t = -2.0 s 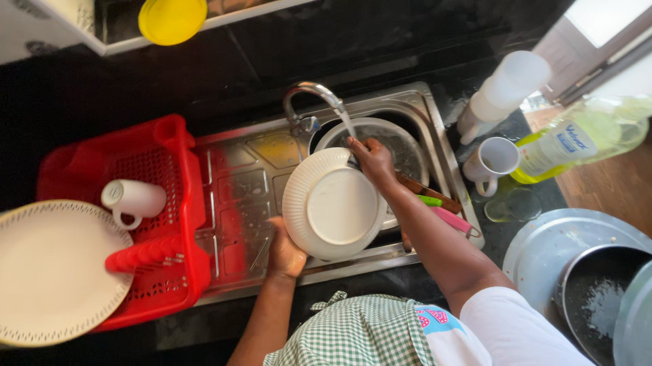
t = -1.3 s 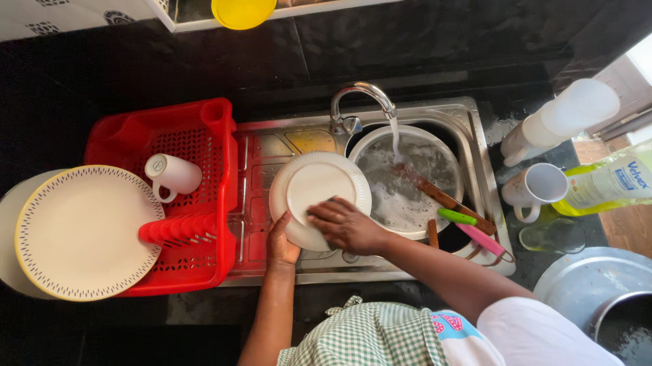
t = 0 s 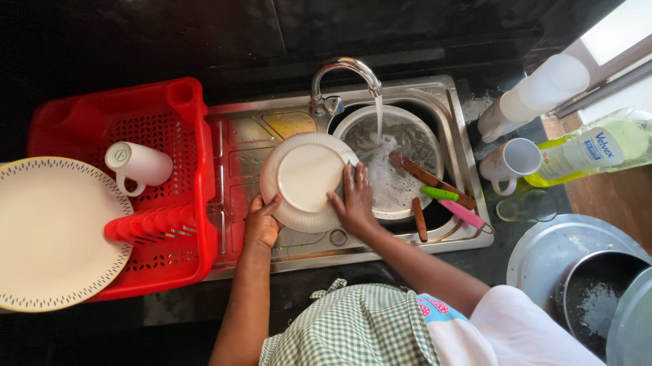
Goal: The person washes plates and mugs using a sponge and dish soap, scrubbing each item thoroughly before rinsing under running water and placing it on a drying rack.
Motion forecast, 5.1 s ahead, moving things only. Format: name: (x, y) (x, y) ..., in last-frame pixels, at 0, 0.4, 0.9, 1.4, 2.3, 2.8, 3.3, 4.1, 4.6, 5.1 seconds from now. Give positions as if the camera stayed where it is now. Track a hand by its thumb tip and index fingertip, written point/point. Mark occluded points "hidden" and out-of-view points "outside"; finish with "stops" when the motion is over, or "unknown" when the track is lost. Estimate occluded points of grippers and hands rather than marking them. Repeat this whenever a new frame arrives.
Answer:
white ribbed plate: (310, 181) (313, 184) (313, 183) (311, 180) (304, 180) (325, 176) (396, 152) (375, 158) (387, 145) (378, 161)
dark scouring sponge: (347, 183) (284, 150) (279, 151) (334, 187) (281, 110) (275, 116) stops
left hand: (283, 198)/(274, 194) (282, 199)/(272, 191) (265, 193)/(265, 196) (278, 196)/(273, 197) (277, 202)/(268, 199) (293, 202)/(285, 190) (349, 159)/(349, 150) (316, 165)/(321, 159) (336, 155)/(335, 152) (319, 175)/(327, 170)
right hand: (329, 200)/(349, 171) (268, 182)/(265, 159) (259, 187)/(262, 162) (329, 223)/(321, 196) (271, 119)/(268, 109) (376, 150)/(377, 151) (450, 147)/(450, 143) (435, 136)/(425, 143) (444, 131)/(431, 144) (423, 137)/(423, 142)

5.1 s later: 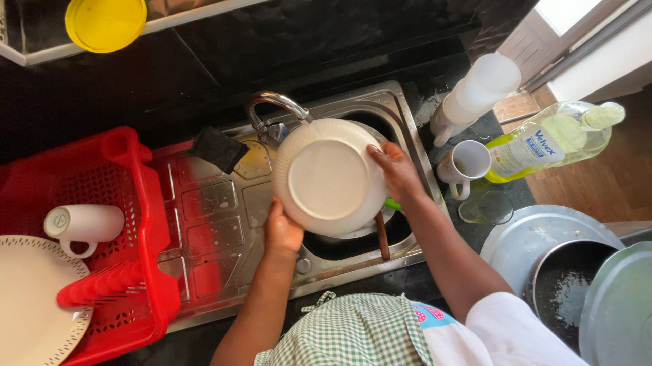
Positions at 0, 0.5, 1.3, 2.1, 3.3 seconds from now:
white ribbed plate: (330, 177) (352, 180) (343, 168) (348, 157) (322, 176)
left hand: (276, 199)/(285, 192) (289, 153)/(318, 162) (292, 165)/(289, 156) (318, 183)/(308, 180) (302, 205)/(290, 182)
right hand: (366, 150)/(368, 153) (386, 212)/(385, 195) (387, 190)/(387, 175) (386, 180)/(392, 167) (354, 175)/(364, 166)

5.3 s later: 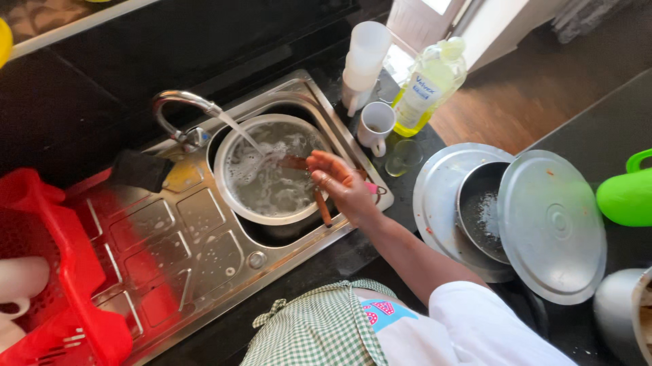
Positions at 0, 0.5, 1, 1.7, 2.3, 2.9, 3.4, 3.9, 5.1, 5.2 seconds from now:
dark scouring sponge: (141, 171) (141, 171) (141, 171) (141, 171) (141, 171) (141, 171) (127, 172) (136, 199) (291, 178) (293, 176)
yellow Velvex dish soap bottle: (428, 88) (428, 88) (428, 88) (428, 88) (428, 88) (428, 88) (428, 88) (424, 89) (385, 79) (388, 90)
right hand: (319, 179)/(319, 158) (361, 138)/(361, 123) (317, 167)/(310, 157) (315, 159)/(311, 148) (317, 169)/(318, 171) (341, 171)/(331, 177) (310, 191)/(302, 182) (414, 105)/(443, 77) (379, 105)/(351, 101) (377, 112)/(359, 111)

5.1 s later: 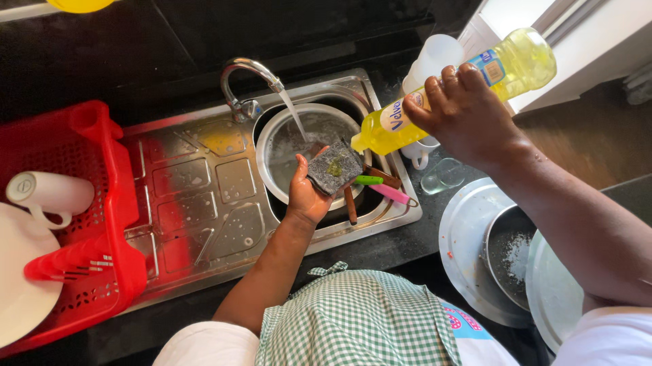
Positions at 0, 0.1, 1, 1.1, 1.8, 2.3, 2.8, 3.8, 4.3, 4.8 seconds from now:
dark scouring sponge: (334, 168) (337, 167) (343, 173) (342, 174) (390, 168) (472, 139) (483, 144) (441, 141) (424, 138) (422, 135)
yellow Velvex dish soap bottle: (458, 91) (460, 101) (516, 106) (511, 110) (497, 110) stops
white mug: (420, 150) (420, 150) (420, 150) (420, 150) (420, 150) (420, 150) (419, 150) (308, 142) (299, 141) (300, 139)
left hand: (299, 161)/(328, 154) (299, 159)/(330, 152) (305, 155)/(334, 157) (309, 156)/(337, 161) (355, 147)/(381, 157) (407, 183)/(410, 166) (401, 160)/(402, 170) (294, 133)/(296, 134) (289, 139)/(296, 140) (265, 132)/(291, 134)
right hand: (444, 116)/(419, 105) (442, 122)/(424, 116) (483, 123)/(517, 105) (480, 126)/(514, 113) (424, 172)/(420, 157) (498, 141)/(484, 135) (501, 142)/(494, 134) (461, 141)/(451, 134) (444, 135)/(432, 130) (442, 133)/(432, 127)

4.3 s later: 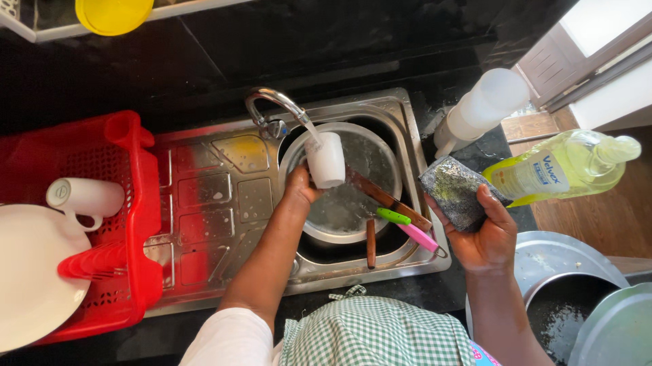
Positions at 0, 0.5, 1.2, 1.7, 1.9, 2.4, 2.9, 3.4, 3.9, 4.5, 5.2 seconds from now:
dark scouring sponge: (461, 193) (459, 190) (451, 179) (451, 180) (442, 175) (337, 173) (338, 171) hidden hidden (359, 170) (373, 191)
white mug: (325, 160) (324, 161) (323, 162) (325, 149) (322, 142) (321, 185) (328, 174) (340, 171) (358, 161) (351, 163) (361, 170)
left hand: (315, 155)/(322, 155) (289, 149)/(316, 153) (319, 135)/(316, 149) (305, 139)/(311, 136) (291, 131)/(310, 140) (303, 157)/(318, 166) (324, 144)/(321, 148) (340, 152)/(343, 155) (359, 146)/(362, 148) (344, 141)/(349, 150) (344, 160)/(337, 156)
right hand: (486, 192)/(473, 183) (484, 190)/(473, 179) (476, 180)/(464, 170) (474, 182)/(463, 172) (463, 178)/(454, 169) (348, 216)/(331, 197) (338, 197)/(336, 194) (319, 185)/(312, 179) (333, 176)/(326, 160) (360, 202)/(341, 176) (349, 184)/(345, 180)

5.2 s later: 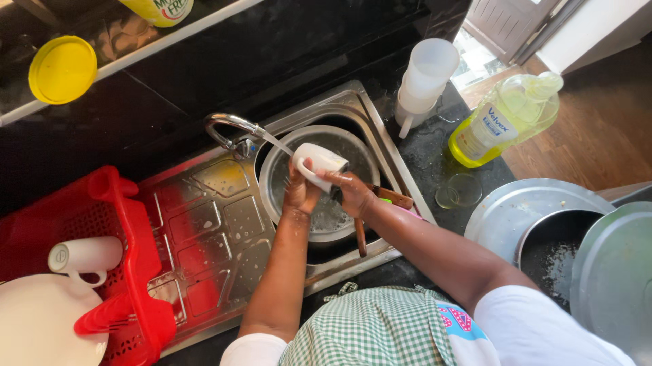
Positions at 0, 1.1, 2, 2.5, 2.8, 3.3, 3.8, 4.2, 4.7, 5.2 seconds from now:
dark scouring sponge: (341, 183) (344, 193) (329, 163) (329, 157) (329, 153) (329, 169) (328, 184) (325, 173) (306, 181) (330, 186)
white mug: (320, 167) (325, 175) (314, 201) (312, 189) (319, 183) (315, 187) (313, 160) (307, 159) (312, 159) (314, 167)
left hand: (310, 161)/(303, 159) (298, 155)/(312, 154) (289, 183)/(313, 182) (284, 169)/(309, 169) (304, 178)/(319, 171) (301, 174)/(312, 169) (285, 173)/(311, 160) (289, 171)/(309, 159) (294, 164)/(320, 151) (300, 176)/(325, 163)
right hand: (316, 182)/(313, 180) (320, 186)/(317, 176) (304, 191)/(314, 173) (311, 188)/(303, 175) (329, 166)/(337, 136) (321, 181)/(311, 169) (334, 173)/(339, 152) (316, 173)/(329, 138) (309, 196)/(302, 169) (336, 179)/(330, 158)

